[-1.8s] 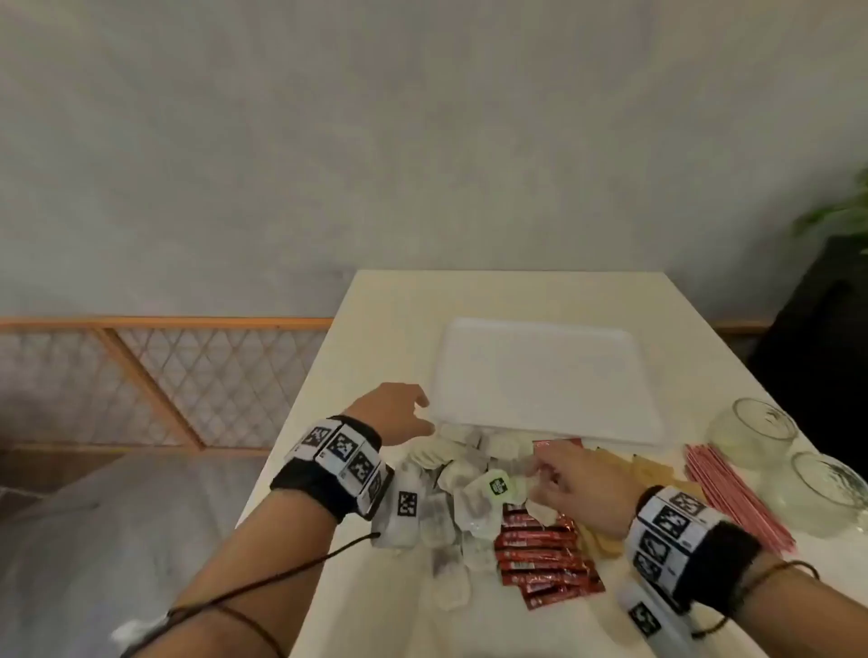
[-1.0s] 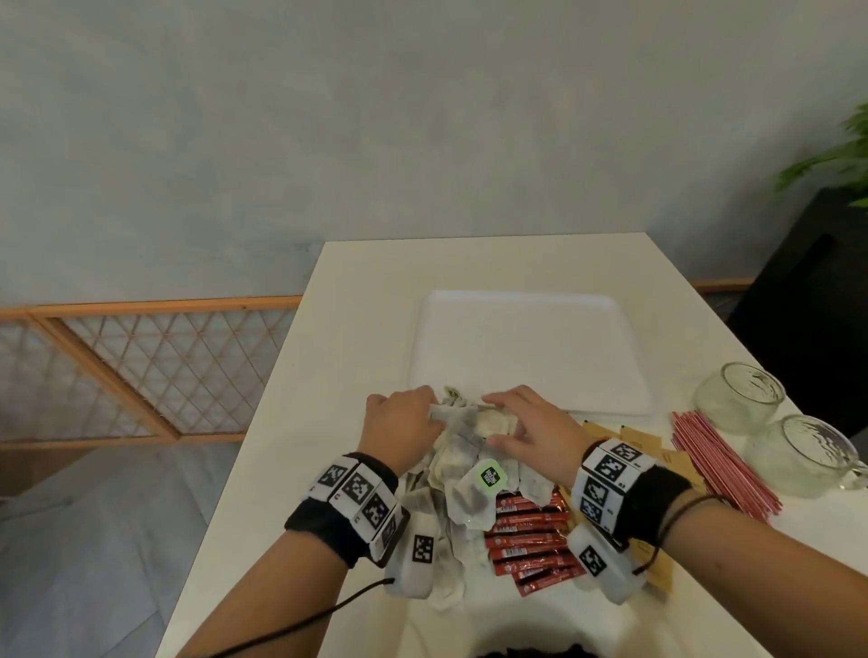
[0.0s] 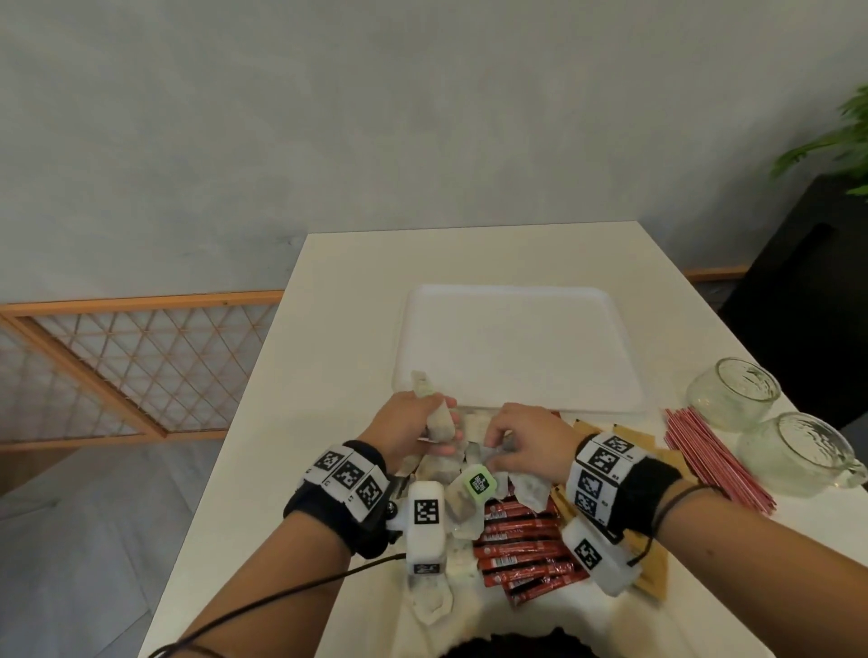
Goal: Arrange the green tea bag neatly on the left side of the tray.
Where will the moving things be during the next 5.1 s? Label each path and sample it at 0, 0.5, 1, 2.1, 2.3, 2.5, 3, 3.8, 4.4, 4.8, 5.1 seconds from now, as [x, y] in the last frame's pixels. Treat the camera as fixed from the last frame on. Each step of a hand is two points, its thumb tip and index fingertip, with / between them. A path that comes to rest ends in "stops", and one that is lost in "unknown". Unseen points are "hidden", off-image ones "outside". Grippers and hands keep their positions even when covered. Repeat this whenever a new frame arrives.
green-tagged tea bag: hidden [452, 372] [439, 333] [413, 290] stops
green-tagged tea bag: hidden hidden hidden hidden hidden hidden [464, 311] [455, 318] [441, 305] [436, 295] [436, 292]
bunch of white tea bags: [435, 411] [434, 358] [423, 316] [396, 332] [413, 315] [423, 308] [432, 306] [434, 315] [416, 323] [422, 318] [422, 300]
left hand: [443, 395]/[455, 407] [459, 347]/[468, 372] [438, 317]/[439, 329] [405, 318]/[413, 322] [414, 312]/[429, 312] [433, 305]/[441, 300] [432, 289]/[445, 297] [446, 311]/[446, 322] [411, 311]/[421, 320] [417, 312]/[427, 309] [434, 300]/[441, 300]
right hand: [483, 467]/[487, 450] [464, 382]/[467, 374] [452, 323]/[449, 327] [434, 295]/[434, 291] [439, 295]/[435, 299] [441, 301]/[441, 301] [471, 292]/[475, 296] [455, 299]/[450, 301] [444, 290]/[440, 291] [434, 281]/[435, 282] [447, 290]/[449, 298]

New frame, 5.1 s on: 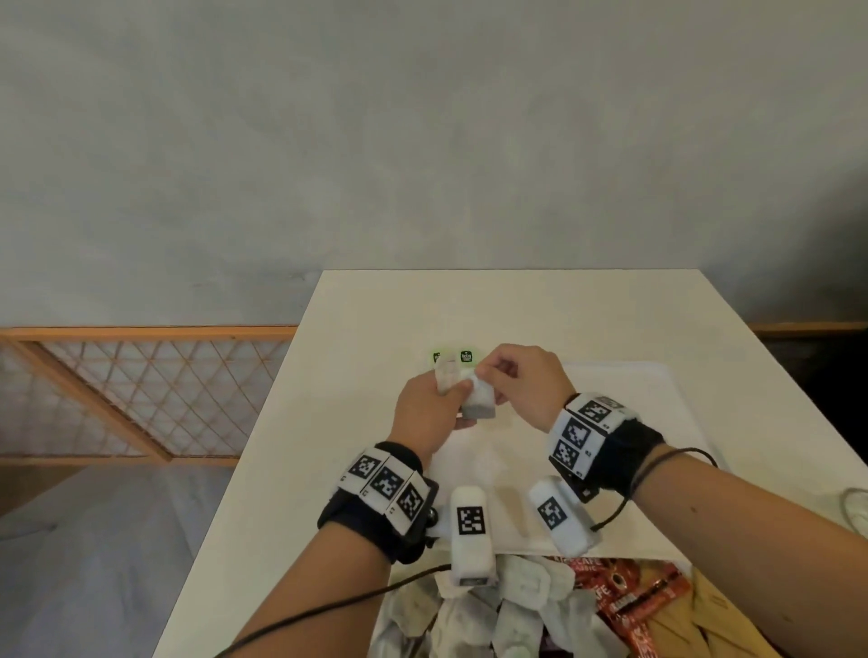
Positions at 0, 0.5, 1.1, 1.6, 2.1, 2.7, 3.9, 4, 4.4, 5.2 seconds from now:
green-tagged tea bag: [479, 396] [480, 391] [486, 415] [493, 362] hidden hidden hidden hidden [491, 365] [491, 365]
green-tagged tea bag: hidden hidden [442, 397] [431, 389] [442, 384] [461, 377] [442, 366] stops
left hand: [464, 381]/[472, 381] [490, 390]/[480, 417] [464, 405]/[465, 407] [420, 388]/[438, 389] [438, 390]/[450, 389] [457, 370]/[452, 378] [439, 380]/[441, 380] [444, 378]/[441, 376] [448, 470]/[438, 463] [479, 624]/[458, 605]
right hand: [481, 370]/[483, 379] [498, 378]/[503, 388] [492, 392]/[492, 401] [503, 344]/[498, 350] [450, 362]/[455, 368] [461, 351]/[472, 365] [459, 373]/[461, 369] [462, 367]/[462, 362] [491, 470]/[488, 463] [503, 641]/[483, 561]

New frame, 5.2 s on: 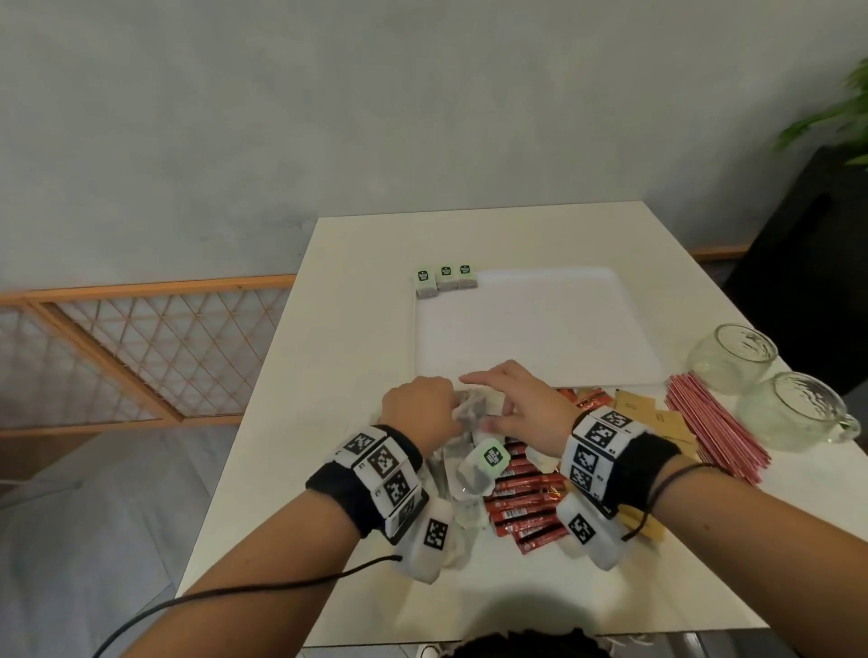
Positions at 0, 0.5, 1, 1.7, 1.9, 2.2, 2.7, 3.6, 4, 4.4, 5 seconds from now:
green-tagged tea bag: hidden hidden hidden [511, 377] [506, 351] [478, 342] [459, 312] [446, 275] stops
bunch of white tea bags: [475, 406] [502, 363] [505, 358] [459, 346] [473, 350] [464, 327] [438, 318] [439, 309] [442, 305] [431, 305] [448, 301]
left hand: [460, 417]/[445, 412] [514, 362]/[509, 338] [499, 348]/[516, 340] [463, 328]/[472, 330] [484, 339]/[484, 351] [476, 318]/[480, 329] [447, 296]/[450, 309] [438, 303]/[451, 304] [449, 301]/[452, 296] [443, 302]/[443, 299] [460, 295]/[463, 289]
right hand: [476, 423]/[461, 379] [514, 373]/[513, 378] [503, 390]/[509, 361] [512, 373]/[520, 376] [506, 334]/[511, 344] [485, 316]/[474, 330] [458, 293]/[454, 299] [451, 261]/[448, 268] [452, 283]/[455, 283] [480, 280]/[486, 285] [476, 295]/[468, 297]

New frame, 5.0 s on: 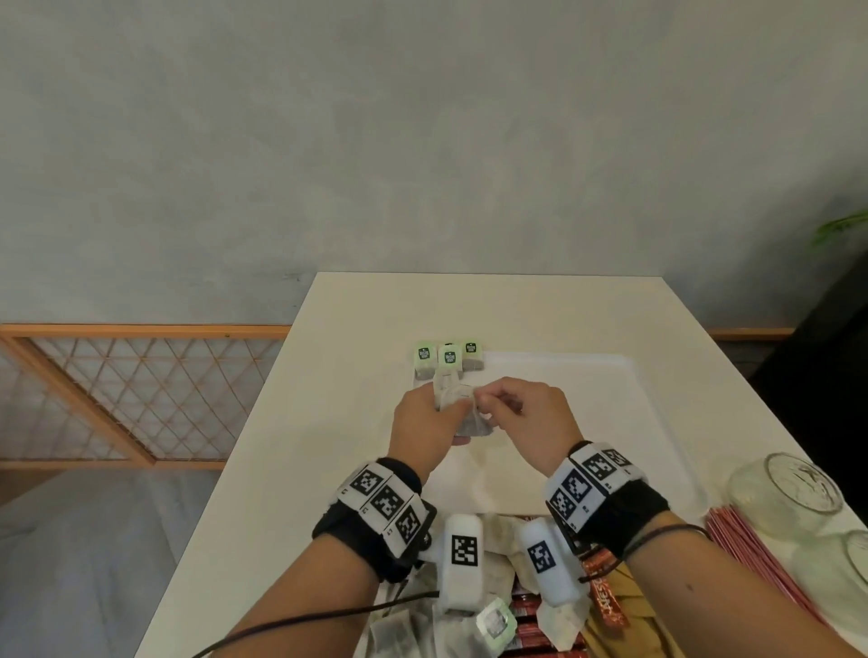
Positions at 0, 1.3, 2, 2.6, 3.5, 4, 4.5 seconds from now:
green-tagged tea bag: [476, 414] hidden [489, 391] [474, 364] [473, 357] stops
green-tagged tea bag: hidden hidden hidden hidden [483, 425] [467, 414] [447, 393]
bunch of white tea bags: [452, 399] [476, 408] [437, 401] [424, 403] [460, 402] [444, 394] [405, 401]
left hand: [466, 398]/[470, 388] [493, 426]/[487, 430] [437, 398]/[451, 400] [425, 399]/[433, 399] [470, 409]/[474, 418] [455, 407]/[459, 415] [401, 401]/[415, 403]
right hand: [485, 399]/[475, 401] [489, 396]/[486, 404] [495, 382]/[497, 381] [481, 349]/[483, 346] [484, 399]/[498, 409] [474, 391]/[472, 387] [453, 377]/[451, 379]

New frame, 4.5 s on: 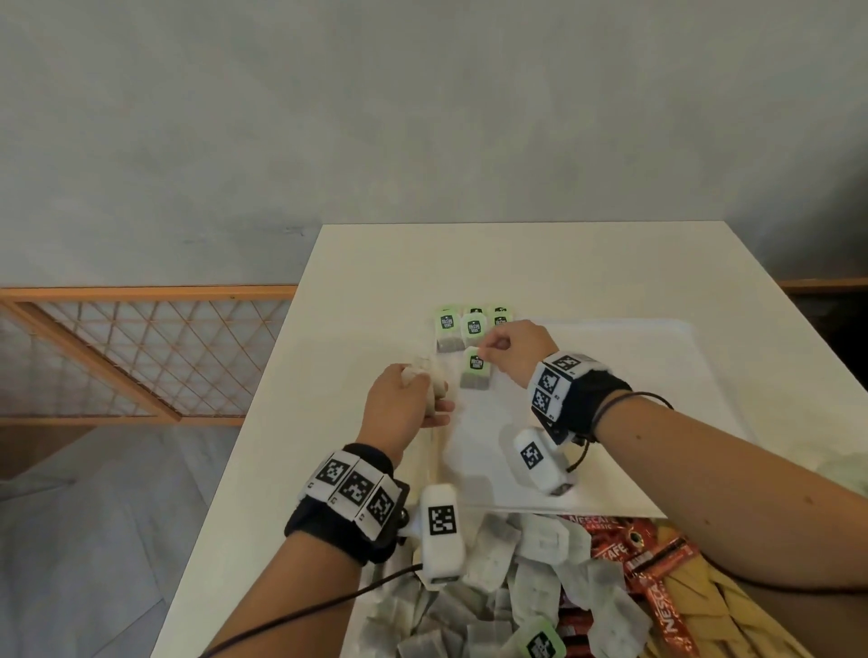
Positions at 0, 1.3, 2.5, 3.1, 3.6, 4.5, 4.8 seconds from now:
green-tagged tea bag: [475, 369] [450, 340] stops
green-tagged tea bag: hidden [488, 374] [484, 349] hidden hidden [478, 339] [478, 339]
green-tagged tea bag: hidden hidden [442, 389] [454, 365] [487, 353] [509, 339] [506, 338]
left hand: [423, 383]/[439, 386] [476, 357]/[473, 385] [427, 368]/[445, 366] [442, 343]/[444, 334] [497, 352]/[487, 338] [448, 364]/[440, 332] [464, 350]/[439, 324]
right hand: [481, 350]/[479, 352] [497, 356]/[504, 367] [494, 332]/[493, 335] [457, 333]/[456, 336] [491, 333]/[498, 338] [531, 323]/[529, 335] [526, 324]/[520, 334]

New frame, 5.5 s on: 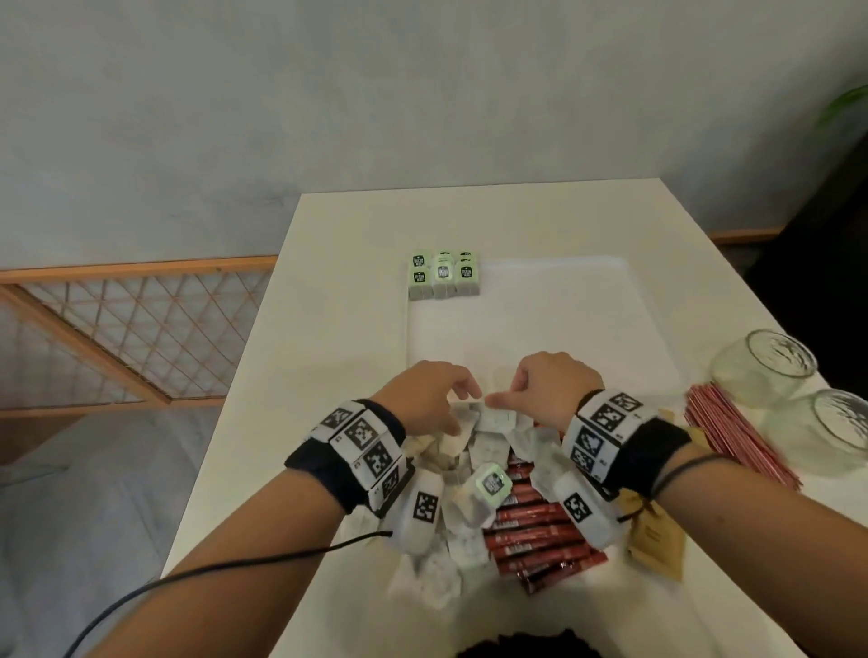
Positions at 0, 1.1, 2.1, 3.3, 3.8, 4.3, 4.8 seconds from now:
green-tagged tea bag: hidden hidden hidden hidden [516, 347] [480, 326] [434, 310]
bunch of white tea bags: [464, 419] [467, 421] hidden [499, 379] [463, 351] [457, 316] [399, 319]
left hand: [457, 430]/[477, 395] [454, 408]/[456, 400] [495, 434]/[469, 420] [518, 395]/[521, 390] [472, 358]/[474, 364] [466, 321]/[469, 342] [417, 321]/[416, 330]
right hand: [484, 397]/[524, 405] [491, 416]/[523, 422] [544, 444]/[536, 435] [546, 353]/[549, 360] [533, 327]/[540, 336] [486, 311]/[482, 307] [438, 301]/[441, 298]

